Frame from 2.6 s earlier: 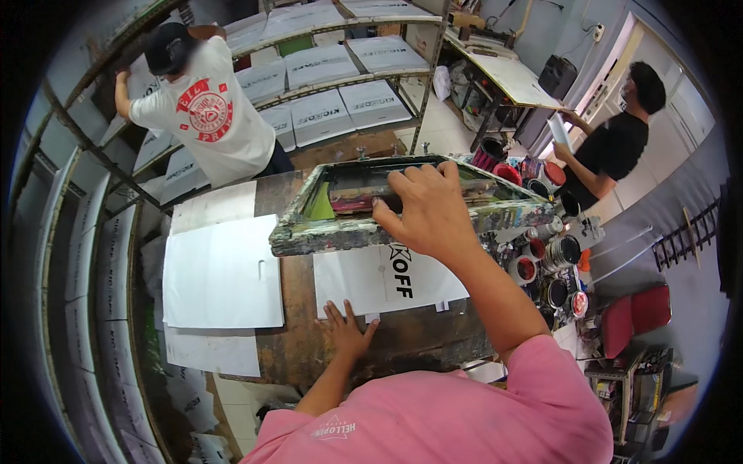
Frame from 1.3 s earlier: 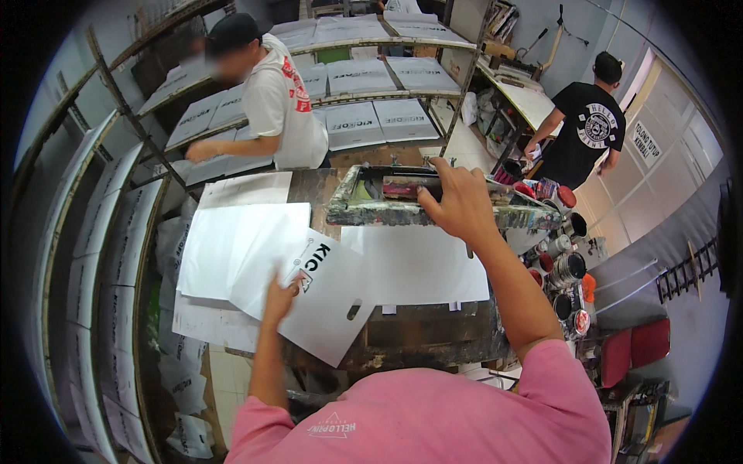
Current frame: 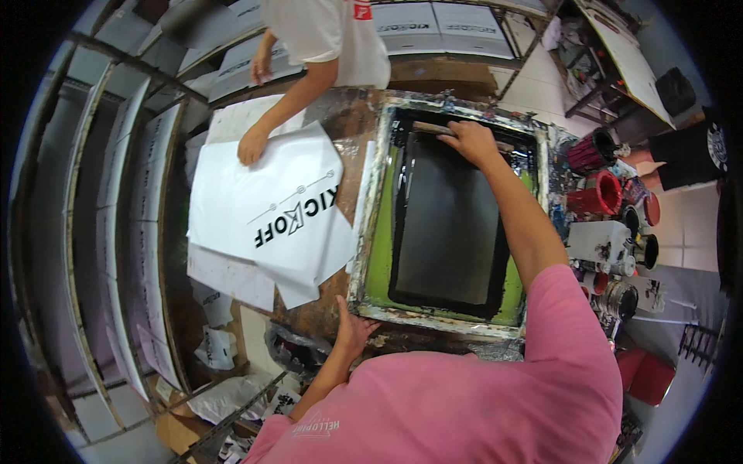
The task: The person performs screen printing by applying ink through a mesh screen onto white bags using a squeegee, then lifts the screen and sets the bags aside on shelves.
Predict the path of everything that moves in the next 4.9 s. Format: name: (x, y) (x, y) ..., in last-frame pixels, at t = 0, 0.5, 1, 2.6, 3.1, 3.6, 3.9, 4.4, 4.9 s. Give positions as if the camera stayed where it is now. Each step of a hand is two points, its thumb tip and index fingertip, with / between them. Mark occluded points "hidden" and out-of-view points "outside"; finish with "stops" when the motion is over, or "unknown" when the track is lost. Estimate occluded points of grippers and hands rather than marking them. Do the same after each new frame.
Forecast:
screen printing frame: (450, 218) (453, 226) (477, 258) (503, 227) (501, 224) (506, 225) (508, 224) (450, 247) (457, 219)
wooden squeegee: (464, 138) (455, 279) (452, 230) (461, 190) (470, 190) (470, 190) (472, 190) (447, 290) (442, 280)
left hand: (337, 295)/(366, 295) (331, 296)/(368, 291) (391, 269)/(372, 232) (349, 282)/(340, 262) (382, 322)/(374, 294) (382, 322)/(374, 295) (384, 320)/(373, 293) (304, 300)/(360, 280) (347, 285)/(373, 292)
right hand: (440, 141)/(452, 134) (430, 281)/(447, 267) (445, 241)/(481, 229) (463, 200)/(499, 189) (460, 199)/(496, 183) (464, 196)/(499, 182) (461, 195)/(501, 183) (428, 300)/(449, 270) (426, 290)/(430, 269)

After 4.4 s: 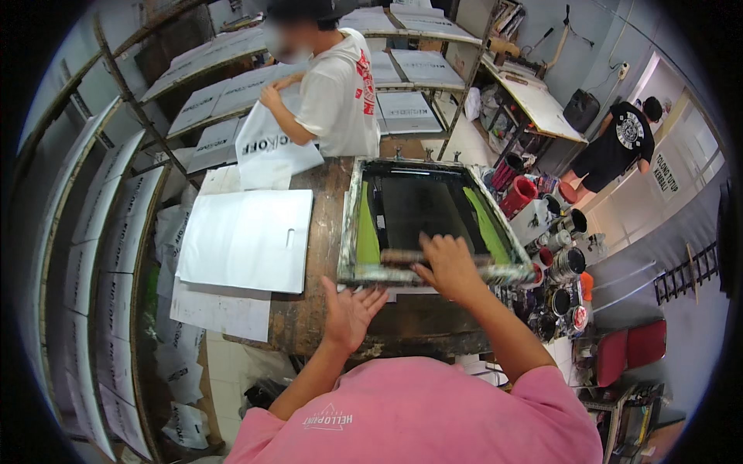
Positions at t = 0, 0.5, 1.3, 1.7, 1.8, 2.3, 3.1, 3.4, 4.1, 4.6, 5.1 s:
screen printing frame: (427, 223) (422, 245) (416, 244) (443, 228) (448, 221) (470, 186) (466, 166) (455, 175) (464, 178) (458, 200) (430, 237)
wooden squeegee: (432, 259) (421, 290) (415, 213) (439, 270) (446, 247) (454, 169) (444, 149) (441, 162) (448, 164) (437, 191) (422, 288)
white plastic bag: (417, 245) (417, 245) (417, 245) (417, 245) (417, 245) (417, 245) (435, 216) (355, 235) (350, 177) stops
left hand: (325, 274)/(360, 277) (341, 302)/(360, 320) (333, 303)/(350, 320) (326, 284)/(354, 288) (322, 272)/(350, 264) (389, 305)/(360, 282) (340, 254)/(343, 238) (264, 248)/(266, 237) (365, 336)/(354, 322) (335, 245)/(357, 237) (325, 283)/(349, 290)
right hand: (420, 270)/(430, 244) (409, 301)/(409, 282) (399, 219)/(406, 211) (415, 276)/(426, 262) (418, 253)/(432, 240) (425, 169)/(441, 167) (430, 145)/(445, 142) (434, 159)/(448, 155) (436, 163)/(452, 158) (417, 192)/(435, 176) (401, 294)/(411, 286)

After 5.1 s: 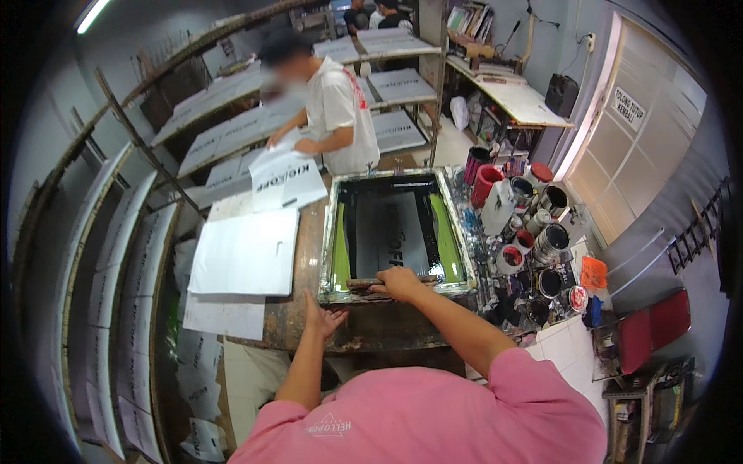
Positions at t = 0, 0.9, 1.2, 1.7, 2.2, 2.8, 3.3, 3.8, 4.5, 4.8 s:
screen printing frame: (395, 235) (393, 244) (392, 243) (393, 229) (381, 183) (382, 176) (380, 170) (364, 162) (390, 234) (393, 244)
wooden squeegee: (392, 283) (390, 197) (386, 206) (392, 273) (364, 178) (364, 169) (362, 158) (352, 149) (395, 286) (397, 300)
white plastic bag: (384, 246) (384, 246) (384, 246) (384, 246) (384, 246) (383, 253) (374, 246) (266, 267) (314, 136) (314, 136)
left hand: (303, 286)/(332, 294) (321, 308)/(351, 323) (319, 307)/(349, 320) (301, 293)/(332, 300) (343, 269)/(328, 253) (367, 283)/(348, 269) (316, 266)/(313, 253) (223, 281)/(217, 274) (302, 290)/(334, 298) (315, 300)/(343, 313)
right hand: (372, 289)/(383, 283) (377, 203)/(384, 197) (374, 214)/(379, 206) (373, 279)/(380, 265) (352, 179)/(369, 173) (348, 169)/(368, 165) (346, 158)/(366, 155) (346, 152)/(366, 149) (380, 297)/(379, 283) (384, 312)/(383, 295)

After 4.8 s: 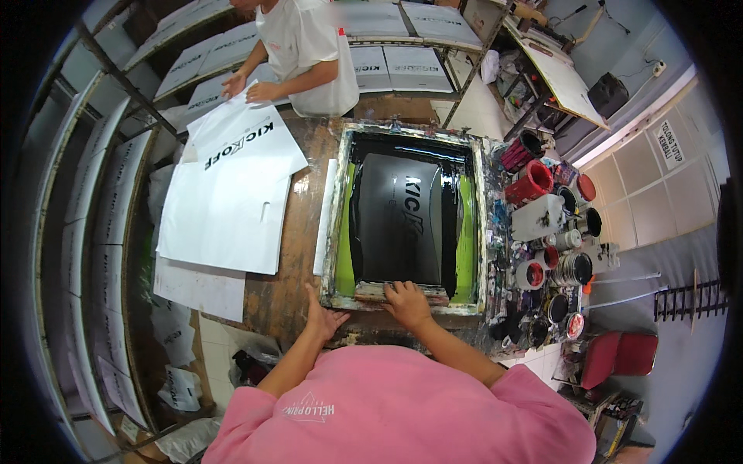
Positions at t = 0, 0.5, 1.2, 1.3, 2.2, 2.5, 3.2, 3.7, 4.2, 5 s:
screen printing frame: (406, 220) (406, 219) (411, 216) (414, 217) (434, 162) (443, 164) (430, 165) (443, 176) (412, 224) (404, 219)
wooden squeegee: (402, 293) (406, 171) (410, 266) (412, 275) (422, 134) (421, 134) (420, 135) (424, 151) (407, 291) (408, 177)
white plastic bag: (324, 218) (324, 218) (324, 218) (324, 218) (324, 218) (398, 229) (311, 237) (254, 241) stops
left hand: (305, 282)/(335, 290) (305, 288)/(343, 301) (296, 288)/(337, 289) (289, 289)/(334, 288) (372, 293)/(341, 264) (374, 276)/(348, 250) (233, 258)/(231, 246) (277, 233)/(279, 213) (293, 282)/(337, 283) (308, 289)/(349, 300)
right hand: (385, 304)/(387, 285) (387, 177)/(393, 166) (384, 271)/(398, 256) (386, 278)/(399, 263) (413, 135)/(438, 135) (406, 134)/(430, 125) (411, 136)/(436, 136) (405, 159)/(431, 135) (387, 298)/(393, 282) (391, 182)/(397, 170)

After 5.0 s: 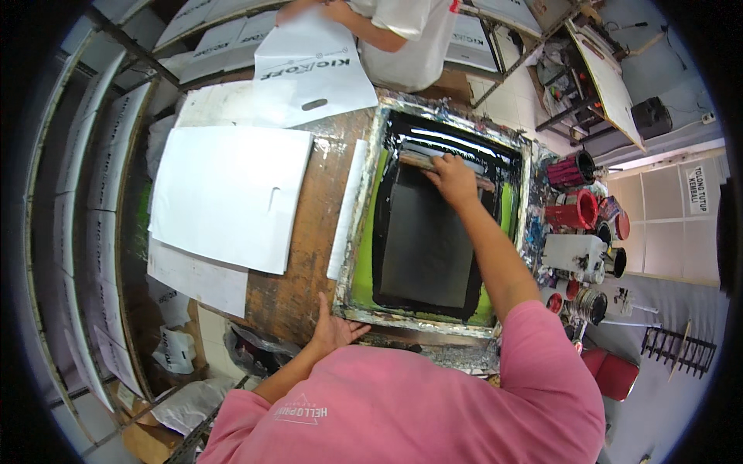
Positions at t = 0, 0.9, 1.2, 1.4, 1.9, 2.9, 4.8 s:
screen printing frame: (434, 220) (448, 256) (494, 274) (520, 261) (537, 250) (543, 235) (441, 226)
wooden squeegee: (447, 173) (444, 314) (496, 256) (518, 222) (531, 208) (535, 197) (437, 206)
white plastic bag: (347, 209) (347, 209) (347, 209) (347, 209) (430, 228) (252, 207) (261, 68)
left hand: (320, 291)/(362, 300) (306, 308)/(357, 292) (358, 296)/(368, 241) (385, 290)/(356, 253) (399, 266)/(382, 236) (205, 215)/(183, 208) (319, 297)/(344, 301)
right hand: (427, 176)/(434, 161) (427, 316)/(442, 297) (483, 263)/(507, 248) (514, 226)/(533, 221) (517, 205)/(535, 202) (511, 196)/(538, 185) (416, 211)/(426, 199)

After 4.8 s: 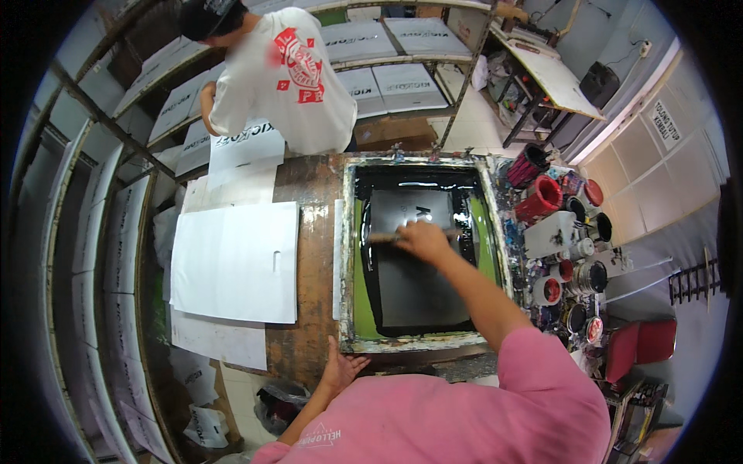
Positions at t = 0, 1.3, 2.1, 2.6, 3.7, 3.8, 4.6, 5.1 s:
screen printing frame: (423, 253) (464, 223) (459, 210) (478, 218) (422, 250) (421, 250) (423, 254) (440, 254)
wooden squeegee: (414, 237) (437, 200) (441, 191) (447, 206) (422, 319) (421, 310) (413, 209) (442, 306)
white plastic bag: (338, 260) (417, 269) (287, 278) (226, 185) stops
left hand: (328, 336)/(355, 340) (386, 310)/(359, 287) (212, 309)/(205, 298) (371, 315)/(363, 303) (322, 330)/(347, 336) (322, 332)/(346, 339) (329, 335)/(351, 339) (294, 328)/(329, 318)
right hand: (397, 245)/(404, 233) (426, 199)/(450, 188) (428, 192)/(452, 185) (428, 206)/(454, 191) (411, 331)/(409, 313) (410, 322)/(408, 303) (397, 217)/(403, 207) (416, 317)/(428, 297)

